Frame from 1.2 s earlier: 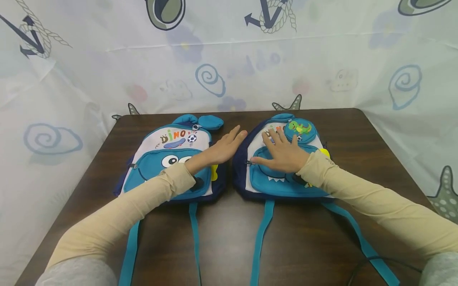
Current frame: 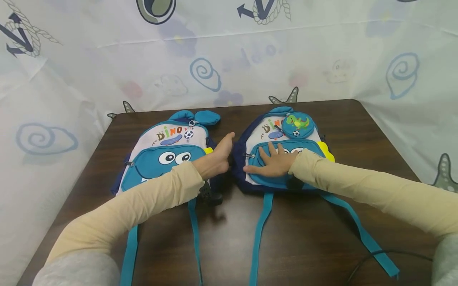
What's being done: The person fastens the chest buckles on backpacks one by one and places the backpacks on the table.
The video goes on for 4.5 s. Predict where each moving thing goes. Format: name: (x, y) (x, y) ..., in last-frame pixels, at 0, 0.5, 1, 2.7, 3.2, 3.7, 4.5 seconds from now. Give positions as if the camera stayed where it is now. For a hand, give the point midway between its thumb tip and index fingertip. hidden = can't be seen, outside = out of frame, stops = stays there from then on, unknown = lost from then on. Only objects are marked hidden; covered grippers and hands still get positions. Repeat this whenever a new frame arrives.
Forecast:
blue dinosaur backpack with round green-dino pouch: (282, 153) (286, 149) (287, 147) (286, 135) (296, 132) (312, 128) (324, 125)
left hand: (228, 139) (244, 142) (243, 132) (269, 95) (291, 81) (316, 80) (325, 80)

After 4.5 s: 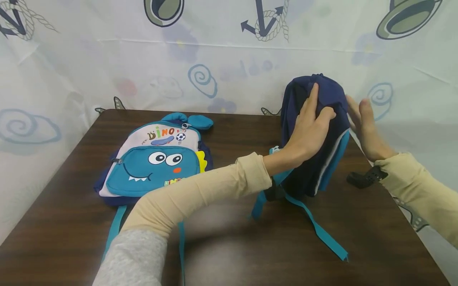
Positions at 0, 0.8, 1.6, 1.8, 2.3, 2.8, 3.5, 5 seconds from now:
blue dinosaur backpack with round green-dino pouch: (316, 135) (318, 138) (316, 138) (315, 138) (317, 141) (320, 143) (334, 146) (341, 148)
left hand: (318, 94) (317, 92) (263, 104) (259, 121) (278, 146) (284, 149) (290, 146) (297, 146)
right hand: (342, 97) (304, 76) (299, 86) (297, 88) (296, 96) unknown

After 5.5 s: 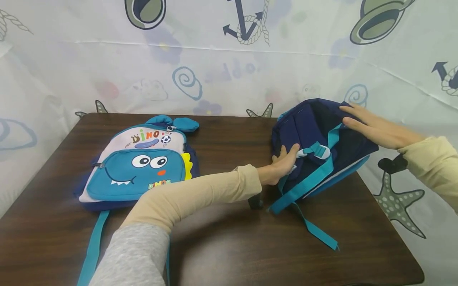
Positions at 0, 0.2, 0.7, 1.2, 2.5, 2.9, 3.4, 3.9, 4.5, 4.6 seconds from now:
blue dinosaur backpack with round green-dino pouch: (321, 147) (318, 148) (303, 151) (276, 154) (266, 154) (265, 154) (265, 154) (265, 154) (263, 155) hidden
left hand: (283, 145) (281, 144) (272, 147) (254, 147) (252, 154) (253, 161) (256, 150) (260, 150) (264, 149) unknown
right hand: (336, 113) (335, 117) (322, 129) (299, 149) (272, 162) (261, 166) (269, 153) stops

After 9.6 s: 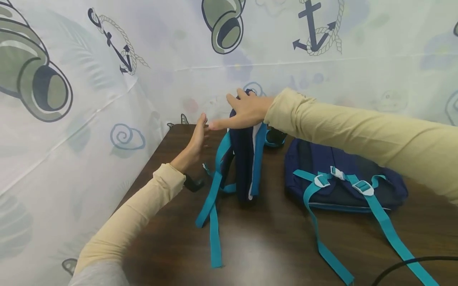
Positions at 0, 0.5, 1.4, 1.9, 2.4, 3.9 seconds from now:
blue dinosaur backpack with plain teal pouch: (245, 147) (258, 149) (247, 155) (225, 161) (225, 159) hidden
left hand: (202, 117) (235, 144) (219, 138) (208, 149) (179, 182) unknown
right hand: (215, 109) (235, 115) (251, 139) (242, 160) (228, 170) unknown

